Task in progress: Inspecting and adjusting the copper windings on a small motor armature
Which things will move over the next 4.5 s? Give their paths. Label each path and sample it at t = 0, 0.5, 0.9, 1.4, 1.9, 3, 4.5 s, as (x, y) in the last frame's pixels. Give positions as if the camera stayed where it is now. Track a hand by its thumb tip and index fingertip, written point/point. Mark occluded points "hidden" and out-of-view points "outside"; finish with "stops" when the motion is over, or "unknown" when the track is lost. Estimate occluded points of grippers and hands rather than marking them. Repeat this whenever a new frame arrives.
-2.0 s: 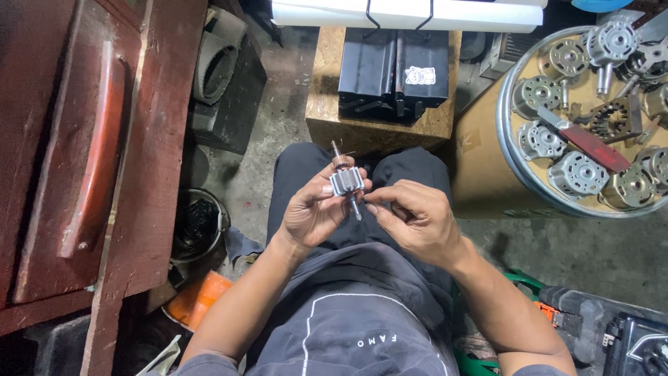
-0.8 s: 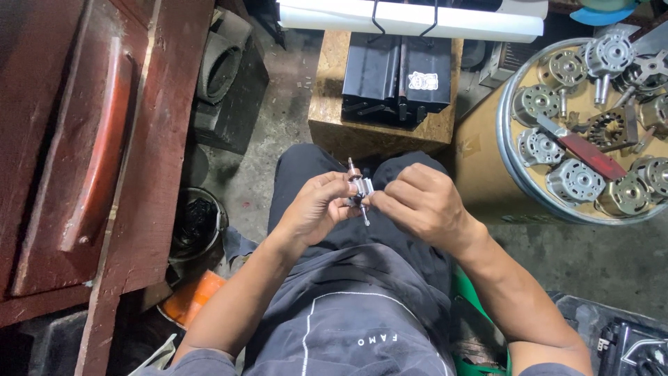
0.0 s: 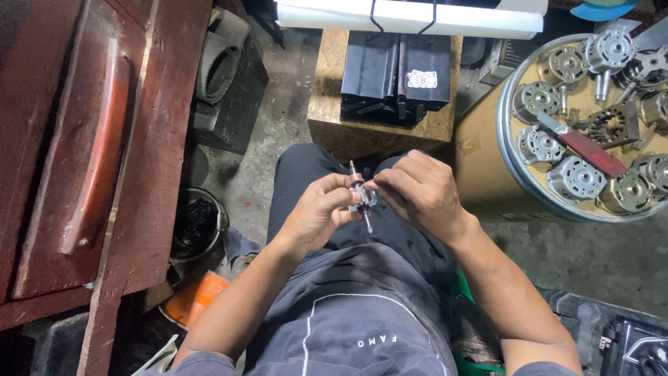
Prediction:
small motor armature with copper windings: (361, 195) (363, 198) (360, 203) (351, 200) (347, 197) (344, 182) (349, 170)
left hand: (362, 194)/(362, 183) (356, 206)/(366, 172) (347, 211)/(363, 180) (335, 204)/(353, 176) (332, 201)/(354, 171) (331, 190)/(351, 158) (335, 183)/(352, 149)
right hand: (374, 177)/(378, 178) (380, 178)/(393, 182) (382, 184)/(396, 190) (378, 190)/(392, 198) (383, 185)/(395, 196) (373, 208)/(370, 205) (643, 370)/outside

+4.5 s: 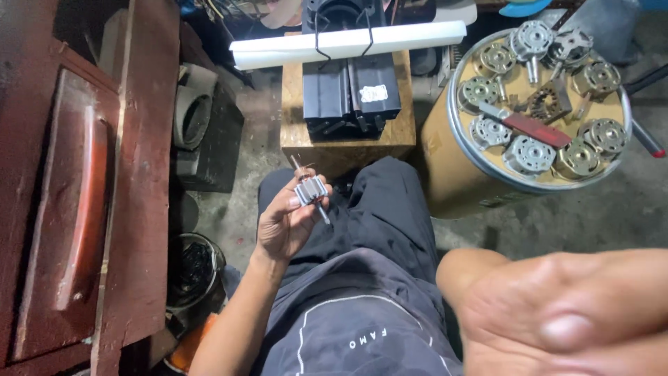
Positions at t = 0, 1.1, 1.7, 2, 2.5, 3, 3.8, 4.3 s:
small motor armature with copper windings: (310, 190) (319, 191) (329, 193) (339, 199) (343, 204) (337, 204) (340, 206) (343, 209)
left hand: (298, 203)/(310, 171) (307, 201)/(322, 171) (315, 199)/(327, 181) (330, 199)/(338, 194) (334, 201)/(337, 200) (335, 204)/(338, 189) (345, 216)/(338, 186) (341, 224)/(340, 190)
right hand: (538, 297)/(519, 323) (355, 228)/(347, 217) (348, 221)/(339, 216) (344, 206)/(339, 204) (338, 188)/(335, 192) (340, 189)/(339, 192) (346, 186)/(345, 189) (358, 194)/(366, 198)

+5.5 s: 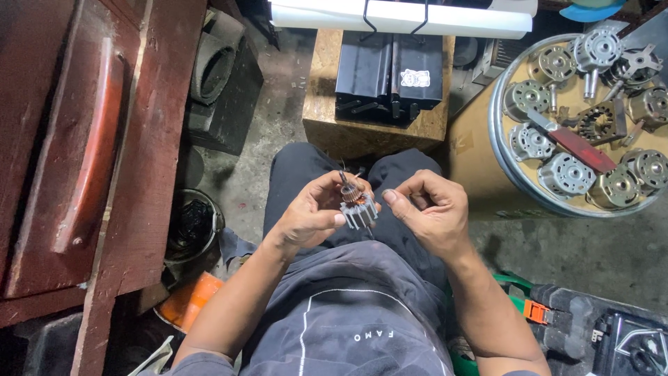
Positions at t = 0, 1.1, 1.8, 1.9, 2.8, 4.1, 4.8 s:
small motor armature with copper windings: (358, 207) (353, 178) (359, 170) (359, 170) (357, 179) (368, 179) (361, 181)
left hand: (345, 222)/(359, 185) (340, 185)/(359, 160) (351, 168)/(355, 158) (353, 167)/(355, 159) (359, 173)/(357, 168) (360, 194)/(369, 160) (349, 195)/(362, 158)
right hand: (388, 196)/(394, 201) (379, 203)/(370, 199) (381, 190)/(373, 187) (382, 187)/(374, 183) (373, 168)/(374, 171) (388, 165)/(397, 167) (387, 171)/(392, 174)

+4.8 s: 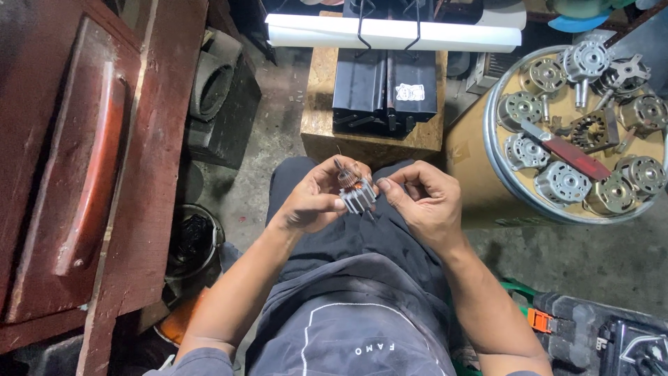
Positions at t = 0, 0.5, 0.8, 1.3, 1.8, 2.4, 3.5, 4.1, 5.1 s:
small motor armature with copper windings: (357, 194) (346, 179) (347, 177) (351, 175) (356, 186) (359, 194) (361, 198) (354, 200) (343, 174)
left hand: (345, 208)/(357, 172) (332, 187)/(348, 157) (332, 184)/(345, 159) (338, 180)/(348, 164) (352, 180)/(353, 177) (363, 192)/(360, 178) (358, 217)/(361, 183) (343, 215)/(351, 176) (328, 180)/(345, 157)
right hand: (382, 183)/(387, 187) (374, 194)/(370, 189) (371, 201)/(365, 197) (376, 192)/(369, 191) (375, 192)/(370, 189) (374, 174)/(374, 177) (384, 172)/(391, 175) (380, 184)/(386, 187) (374, 203)/(370, 200)

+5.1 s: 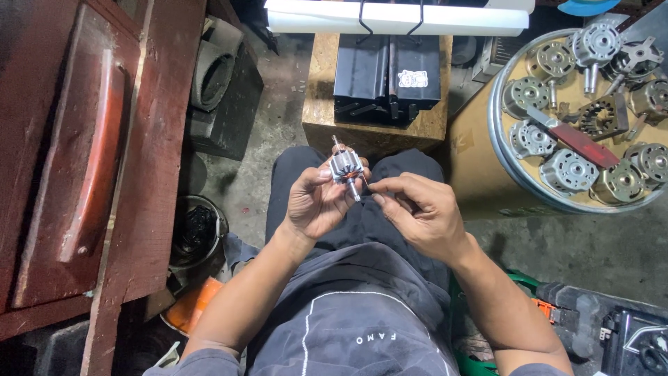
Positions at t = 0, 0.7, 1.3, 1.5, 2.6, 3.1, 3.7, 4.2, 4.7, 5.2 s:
small motor armature with copper windings: (345, 166) (359, 175) (362, 186) (365, 189) (361, 202) (360, 204) (338, 205) (337, 199) (338, 194) (340, 194)
left hand: (330, 172)/(348, 149) (349, 169)/(354, 166) (362, 178)/(359, 175) (366, 184)/(363, 176) (352, 219)/(362, 187) (351, 221)/(362, 190) (320, 205)/(346, 176) (319, 201)/(346, 170) stops
right hand: (377, 196)/(372, 192) (376, 179)/(371, 179) (377, 169)/(377, 169) (378, 168)/(380, 167) (383, 180)/(393, 186) (385, 181)/(393, 187) (376, 186)/(383, 193) (375, 189)/(383, 196) (378, 196)/(384, 204) (382, 191)/(388, 197)

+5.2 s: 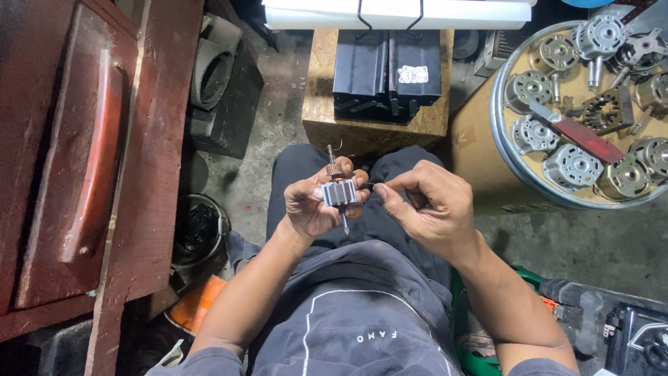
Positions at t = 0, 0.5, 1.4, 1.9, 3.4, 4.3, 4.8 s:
small motor armature with copper windings: (339, 191) (337, 192) (335, 185) (341, 181) (364, 158) (361, 210) (363, 179)
left hand: (319, 195)/(347, 164) (318, 194)/(346, 165) (316, 189)/(346, 156) (322, 186)/(347, 155) (363, 153)/(363, 145) (355, 209)/(359, 200) (368, 176)/(364, 168)
right hand: (380, 188)/(386, 193) (383, 186)/(389, 192) (368, 213)/(371, 217) (360, 220)/(360, 218) (382, 187)/(377, 182) (369, 210)/(358, 203) (377, 175)/(369, 172)

